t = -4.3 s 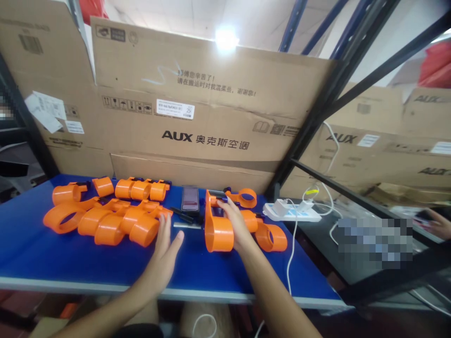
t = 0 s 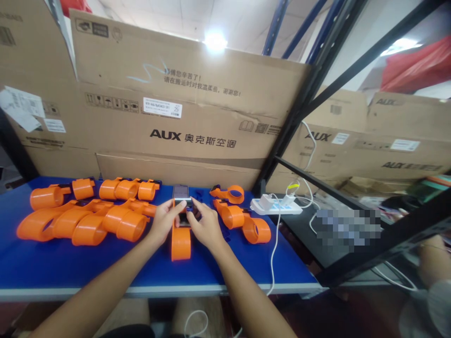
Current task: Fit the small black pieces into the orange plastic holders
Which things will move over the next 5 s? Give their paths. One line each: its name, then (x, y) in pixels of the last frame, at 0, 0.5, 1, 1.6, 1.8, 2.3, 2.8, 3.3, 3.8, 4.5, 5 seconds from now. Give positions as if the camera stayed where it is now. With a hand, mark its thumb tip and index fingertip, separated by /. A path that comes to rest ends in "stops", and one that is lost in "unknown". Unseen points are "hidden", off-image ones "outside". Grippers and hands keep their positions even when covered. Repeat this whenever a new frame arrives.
orange plastic ring holder: (181, 238) (179, 239) (179, 239) (178, 237) (179, 238) (177, 237) (176, 238) (179, 237) (179, 238) (168, 227) (162, 226)
small black plastic piece: hidden hidden hidden hidden hidden hidden (182, 205) (180, 204) (181, 205) (185, 199) (190, 212)
left hand: (185, 202)/(184, 204) (185, 203)/(183, 207) (184, 203)/(183, 206) (181, 200)/(178, 210) (185, 202)/(182, 207) (183, 201)/(181, 207) (185, 204)/(181, 207) (186, 203)/(184, 204) (186, 202)/(185, 204) (173, 194)/(176, 193) (166, 193)/(172, 197)
right hand: (190, 210)/(188, 197) (190, 212)/(187, 197) (190, 211)/(188, 195) (191, 214)/(186, 197) (191, 215)/(187, 197) (189, 212)/(187, 197) (198, 203)/(193, 200) (205, 193)/(204, 190) (196, 191)/(191, 192) (192, 200)/(188, 195) (188, 214)/(187, 210)

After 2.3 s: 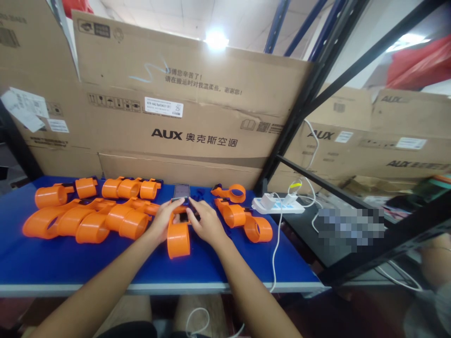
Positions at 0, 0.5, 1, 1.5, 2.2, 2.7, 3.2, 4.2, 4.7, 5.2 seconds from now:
orange plastic ring holder: (178, 236) (177, 236) (179, 235) (179, 236) (169, 225) (163, 225) (173, 234) (163, 230) (157, 229) (180, 219)
small black plastic piece: hidden (183, 203) (182, 203) (182, 203) (186, 198) (191, 211) hidden hidden hidden hidden
small metal pin: hidden hidden hidden hidden hidden hidden (185, 200) (192, 202) (182, 223) hidden
left hand: (184, 199)/(182, 205) (186, 202)/(183, 206) (187, 202)/(185, 203) (187, 200)/(186, 203) (174, 192)/(177, 192) (167, 191)/(173, 196) (177, 199)/(181, 196) unknown
right hand: (190, 211)/(188, 196) (199, 201)/(194, 199) (206, 192)/(205, 189) (197, 190)/(192, 191) (193, 199)/(190, 193) (190, 212)/(189, 208) (186, 203)/(183, 199) (199, 204)/(198, 206) (190, 222)/(190, 221) (187, 208)/(182, 198)

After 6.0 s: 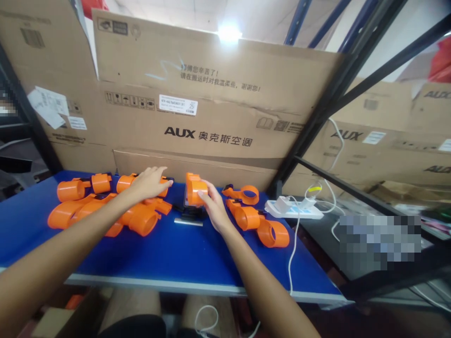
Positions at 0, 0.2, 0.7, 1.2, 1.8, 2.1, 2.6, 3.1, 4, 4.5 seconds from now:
orange plastic ring holder: (196, 191) (186, 193) (173, 188) stops
orange plastic ring holder: (162, 189) (163, 187) (155, 169) (171, 170) (203, 201) (193, 217) (192, 218) (192, 221) (188, 221) (188, 220)
small black plastic piece: hidden hidden (165, 170) (185, 163) (207, 177) (197, 186) stops
blue fabric flag: hidden hidden (158, 188) (178, 186) (190, 193) (196, 196) (204, 201) stops
left hand: (173, 184)/(169, 170) (169, 190)/(165, 182) (160, 170)/(160, 162) (177, 168)/(176, 160) (198, 182)/(197, 176) (193, 190)/(194, 186) (191, 191)/(192, 187) (192, 193)/(193, 187) (191, 191)/(192, 190) (191, 191)/(190, 191)
right hand: (199, 191)/(200, 181) (184, 188)/(186, 184) (175, 186)/(178, 189) (195, 171)/(195, 170) (209, 184)/(212, 176) (201, 198)/(201, 188) (202, 198)/(199, 201) (203, 202)/(205, 209) (200, 200)/(203, 209) (200, 199)/(200, 207)

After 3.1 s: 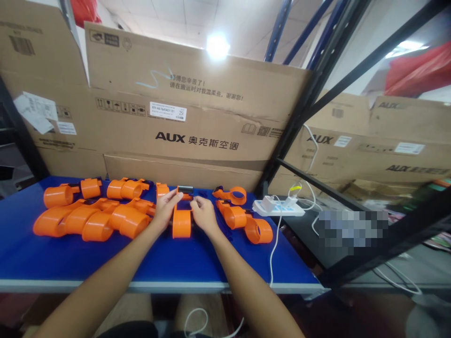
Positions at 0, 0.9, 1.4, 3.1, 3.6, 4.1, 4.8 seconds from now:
blue fabric flag: (193, 203) (191, 203) (192, 202) (198, 207) (202, 206) stops
right hand: (193, 201)/(195, 208) (190, 200)/(193, 209) (190, 200)/(190, 207) (197, 210)/(197, 199) (199, 208)/(204, 198) (202, 208)/(206, 200) (201, 207)/(206, 202)

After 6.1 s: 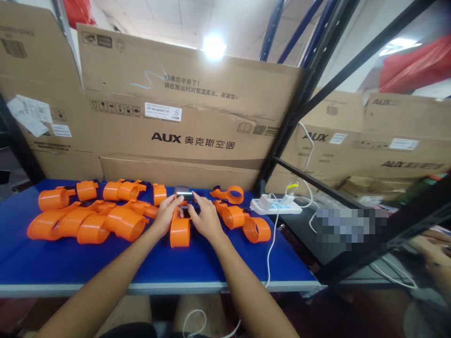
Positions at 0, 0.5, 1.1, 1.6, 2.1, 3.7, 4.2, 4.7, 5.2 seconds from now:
orange plastic ring holder: (180, 228) (180, 231) (183, 226) (182, 228) (176, 231) hidden (163, 216) (167, 224) (172, 234)
small black plastic piece: (184, 195) (184, 198) (186, 198) (185, 199) (184, 200) (190, 195) (189, 211) hidden hidden
right hand: (191, 204)/(191, 190) (192, 204)/(190, 190) (192, 206)/(190, 193) (191, 209)/(189, 196) (191, 206)/(189, 199) (195, 199)/(192, 193) (190, 212)/(188, 208) (191, 201)/(188, 199) (191, 199)/(190, 200)

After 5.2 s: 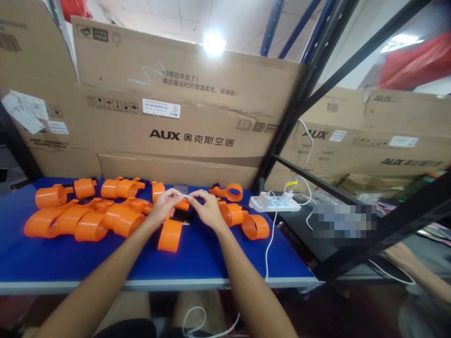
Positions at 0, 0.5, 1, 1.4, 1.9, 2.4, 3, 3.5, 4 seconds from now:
orange plastic ring holder: (171, 231) (156, 216) (162, 220) (171, 211) (181, 198) (179, 187) (167, 187) (163, 191) (160, 196)
pair of orange holders with blue fabric: (120, 188) (120, 188) (120, 188) (120, 188) (120, 188) (120, 188) (113, 177) (110, 161) (130, 163)
small metal pin: (185, 195) (192, 205) (184, 223) hidden hidden hidden hidden hidden hidden
left hand: (183, 194)/(181, 196) (162, 180)/(161, 187) (167, 183)/(167, 191) (162, 181)/(164, 187) (169, 187)/(177, 188) unknown
right hand: (189, 196)/(188, 198) (199, 203)/(199, 207) (190, 221)/(190, 219) (179, 222)/(179, 200) (185, 206)/(185, 192) (183, 187)/(180, 199) (171, 183)/(167, 194) unknown

